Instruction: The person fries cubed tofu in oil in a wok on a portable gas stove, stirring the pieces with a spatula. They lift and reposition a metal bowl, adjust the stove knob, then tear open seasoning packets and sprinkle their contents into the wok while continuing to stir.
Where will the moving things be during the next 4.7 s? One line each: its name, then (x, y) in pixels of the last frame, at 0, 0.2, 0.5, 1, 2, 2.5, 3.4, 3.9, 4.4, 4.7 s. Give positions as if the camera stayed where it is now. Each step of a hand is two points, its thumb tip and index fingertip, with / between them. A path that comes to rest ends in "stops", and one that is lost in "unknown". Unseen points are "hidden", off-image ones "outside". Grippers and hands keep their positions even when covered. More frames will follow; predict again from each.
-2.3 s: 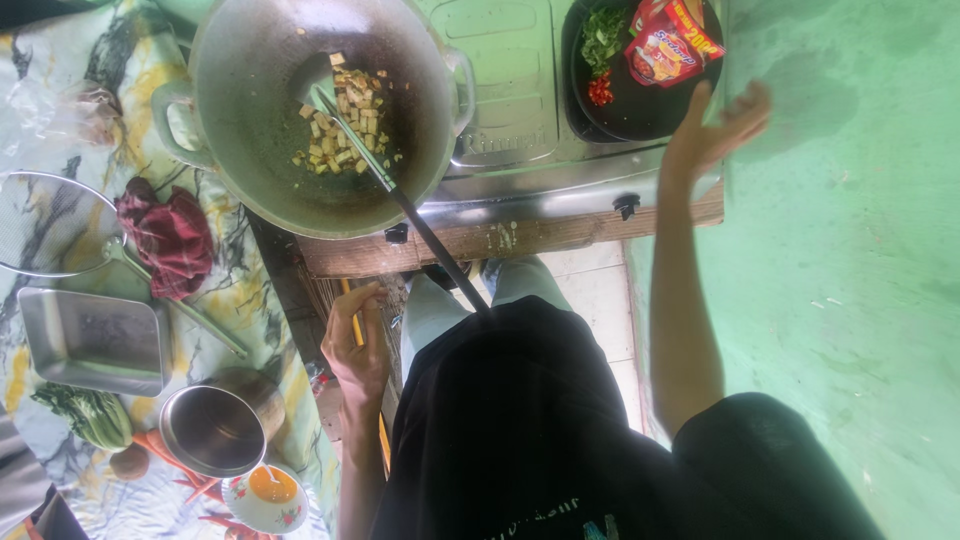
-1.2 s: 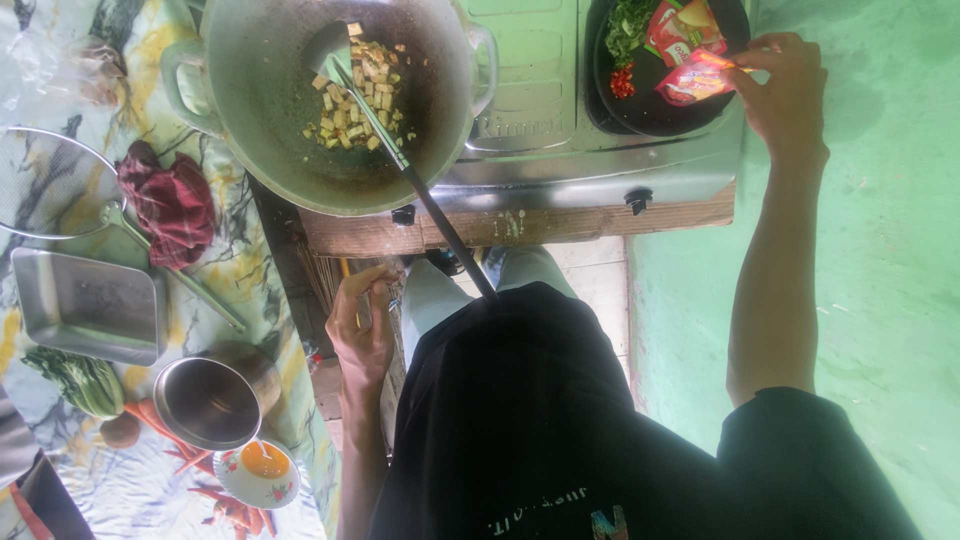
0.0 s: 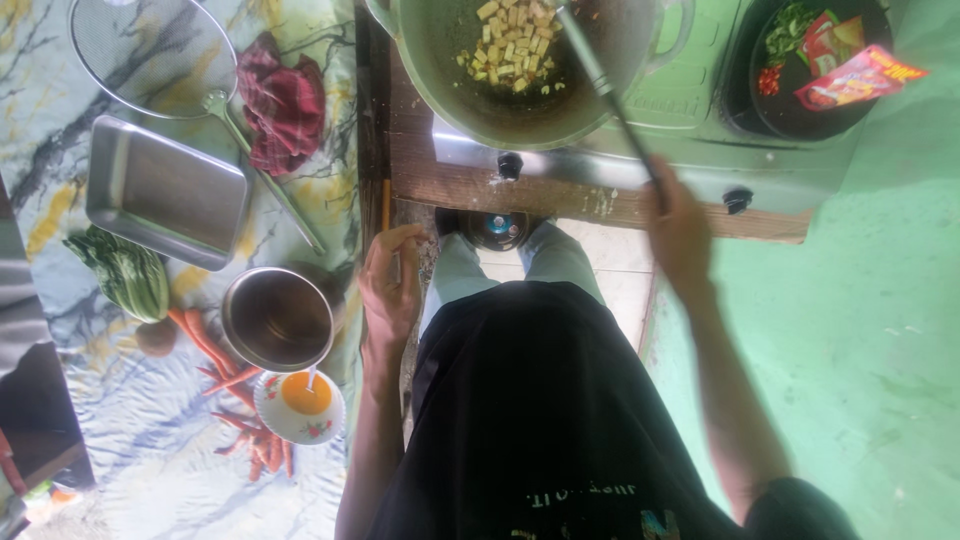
metal spatula with black handle: (603, 87) (693, 39) (577, 95) (562, 108) (489, 64) (593, 113) (662, 11) outside outside outside
left hand: (408, 238)/(418, 229) (383, 221)/(388, 213) (307, 231)/(313, 219) (275, 182)/(280, 174) (254, 170)/(261, 163) (279, 148)/(288, 141) (499, 92)/(507, 82) (612, 103)/(621, 95) (644, 117)/(654, 107) (604, 124)/(611, 113)
right hand: (650, 188)/(656, 156) (763, 139)/(769, 114) (666, 137)/(664, 142) (630, 194)/(642, 161) (527, 152)/(536, 126) (650, 207)/(662, 174) (718, 87)/(727, 60) (866, 62)/(871, 38) outside (944, 45)/(931, 10)

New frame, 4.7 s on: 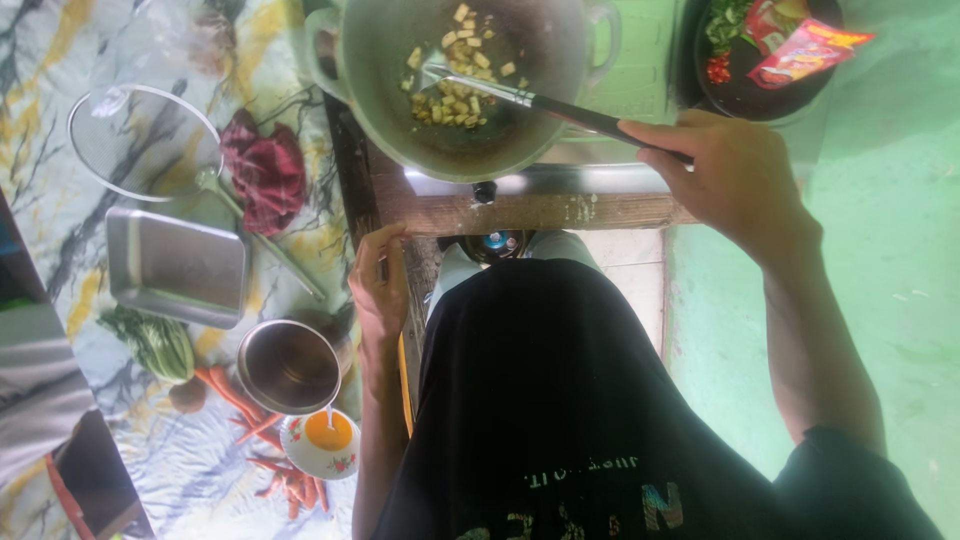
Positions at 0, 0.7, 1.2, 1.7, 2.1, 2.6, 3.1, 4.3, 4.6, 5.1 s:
metal spatula with black handle: (535, 102) (559, 126) (539, 147) (500, 95) (532, 60) (520, 89) (509, 124) (434, 155) stops
round metal bowl: (290, 368) (290, 368) (290, 368) (290, 368) (290, 368) (290, 368) (290, 368) (216, 370) (226, 369) (198, 346)
left hand: (393, 239)/(399, 226) (298, 239)/(303, 233) (350, 223)/(354, 213) (363, 222)/(368, 213) (366, 233)/(372, 225) (384, 228)/(389, 217) (297, 290)/(297, 279) (209, 396)/(203, 397) (219, 403)/(212, 394) (176, 387)/(162, 368)
right hand: (650, 153)/(630, 122) (598, 182)/(588, 150) (596, 201)/(589, 177) (567, 142)/(557, 119) (591, 137)/(584, 108) (568, 174)/(569, 144) (519, 217)/(534, 179) (233, 352)/(230, 339) (235, 357)/(236, 343) (263, 297)/(263, 282)

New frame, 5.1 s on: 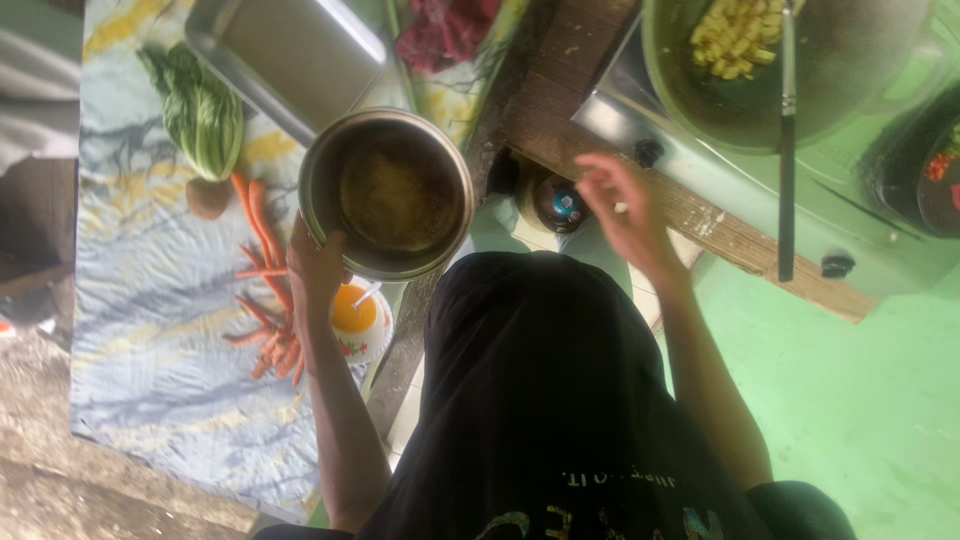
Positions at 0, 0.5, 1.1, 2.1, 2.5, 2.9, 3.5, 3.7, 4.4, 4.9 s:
metal spatula with black handle: (789, 108) (848, 122) outside outside outside outside outside outside outside outside
round metal bowl: (387, 193) (679, 67) (908, 27) (913, 30) (940, 30) outside (952, 15) (942, 14) stops
left hand: (336, 237)/(322, 197) (659, 80)/outside outside outside outside outside outside outside outside outside
right hand: (583, 187)/(579, 163) (874, 230)/(917, 205) outside outside outside outside outside outside outside outside

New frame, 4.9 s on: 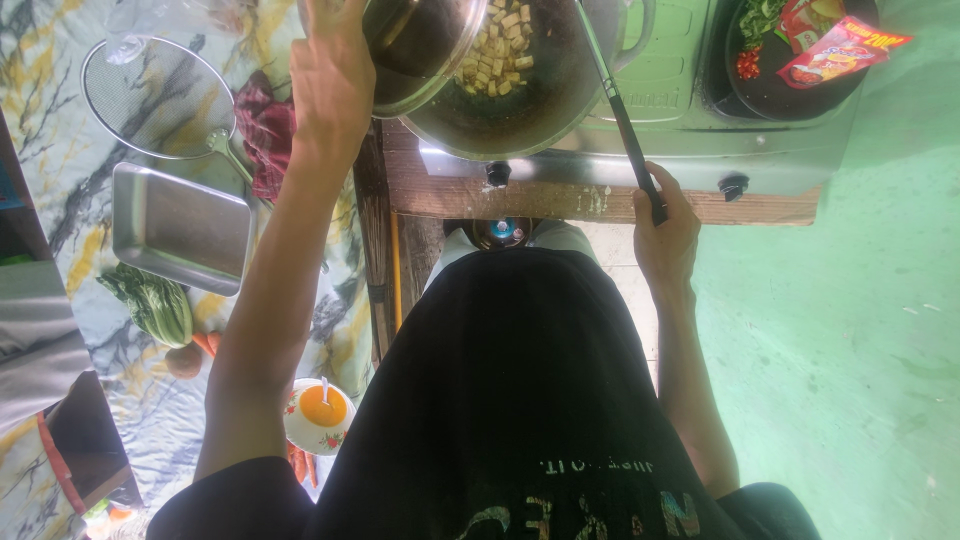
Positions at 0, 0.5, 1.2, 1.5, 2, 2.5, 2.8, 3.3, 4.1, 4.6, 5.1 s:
metal spatula with black handle: (610, 89) (607, 94) (610, 96) (611, 94) (605, 97) (609, 99) (611, 99) (600, 101) stops
left hand: (347, 32)/outside (344, 31)/outside (338, 23)/outside (343, 21)/outside (330, 28)/(328, 0) (335, 28)/(335, 10) (338, 30)/(341, 11) (332, 33)/(337, 7) (335, 23)/outside (329, 27)/outside (330, 29)/(338, 1)

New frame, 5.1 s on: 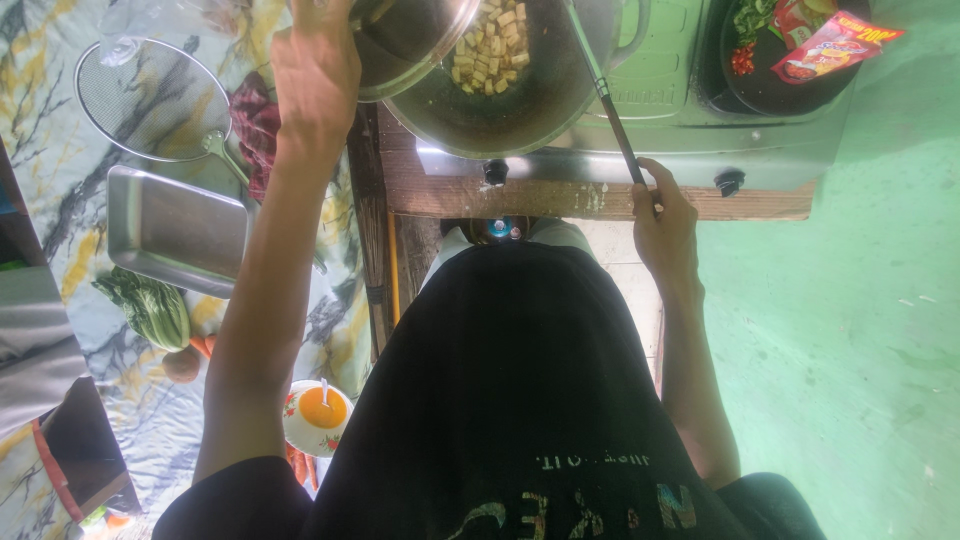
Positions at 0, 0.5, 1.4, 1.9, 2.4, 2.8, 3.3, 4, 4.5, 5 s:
metal spatula with black handle: (603, 91) (608, 88) (598, 94) (589, 99) (577, 100) (517, 113) (532, 129) (417, 163) (400, 136) (412, 157)
round metal bowl: (403, 27) (400, 30) (392, 34) (383, 37) (376, 40) (354, 61) (245, 87) (89, 144) (74, 153) (82, 164)
left hand: (335, 19)/outside (324, 19)/outside (319, 21)/outside (315, 26)/outside (300, 32)/outside (282, 55)/(270, 19) (164, 104)/(115, 37) (45, 213)/outside (36, 219)/outside (47, 236)/outside
right hand: (639, 187)/(640, 160) (646, 184)/(645, 159) (638, 189)/(638, 163) (626, 195)/(626, 169) (609, 200)/(615, 173) (555, 197)/(559, 168) (600, 175)/(601, 188) (477, 227)/(483, 207) (452, 211)/(456, 187) (467, 236)/(475, 213)

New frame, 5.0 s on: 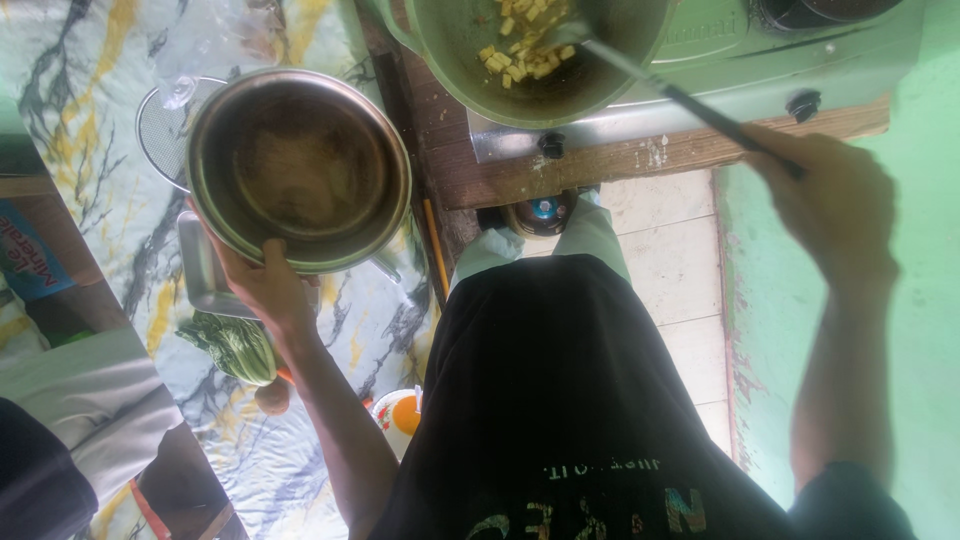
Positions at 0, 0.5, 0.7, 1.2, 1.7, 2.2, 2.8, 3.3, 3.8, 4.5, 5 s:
metal spatula with black handle: (662, 87) (651, 67) (628, 79) (719, 83) (628, 54) outside hidden hidden outside (563, 90) (672, 89)
round metal bowl: (300, 170) (315, 201) (324, 215) (331, 231) (348, 241) (351, 251) (356, 253) (363, 259) (373, 202) (324, 182) (328, 281)
left hand: (274, 253)/(191, 197) (294, 276)/(217, 230) (307, 285)/(234, 245) (316, 305)/(244, 271) (340, 305)/(284, 279) (345, 313)/(297, 288) (348, 315)/(310, 289) (352, 322)/(309, 297) (340, 277)/(285, 228) (290, 265)/(229, 215) (320, 353)/(249, 330)
right hand: (754, 159)/(756, 132) (724, 144)/(723, 123) (716, 155)/(715, 127) (811, 142)/(808, 113) (736, 114)/(728, 85) (773, 1)/outside outside outside (800, 24)/outside (629, 164)/(626, 134) (800, 143)/(789, 112)

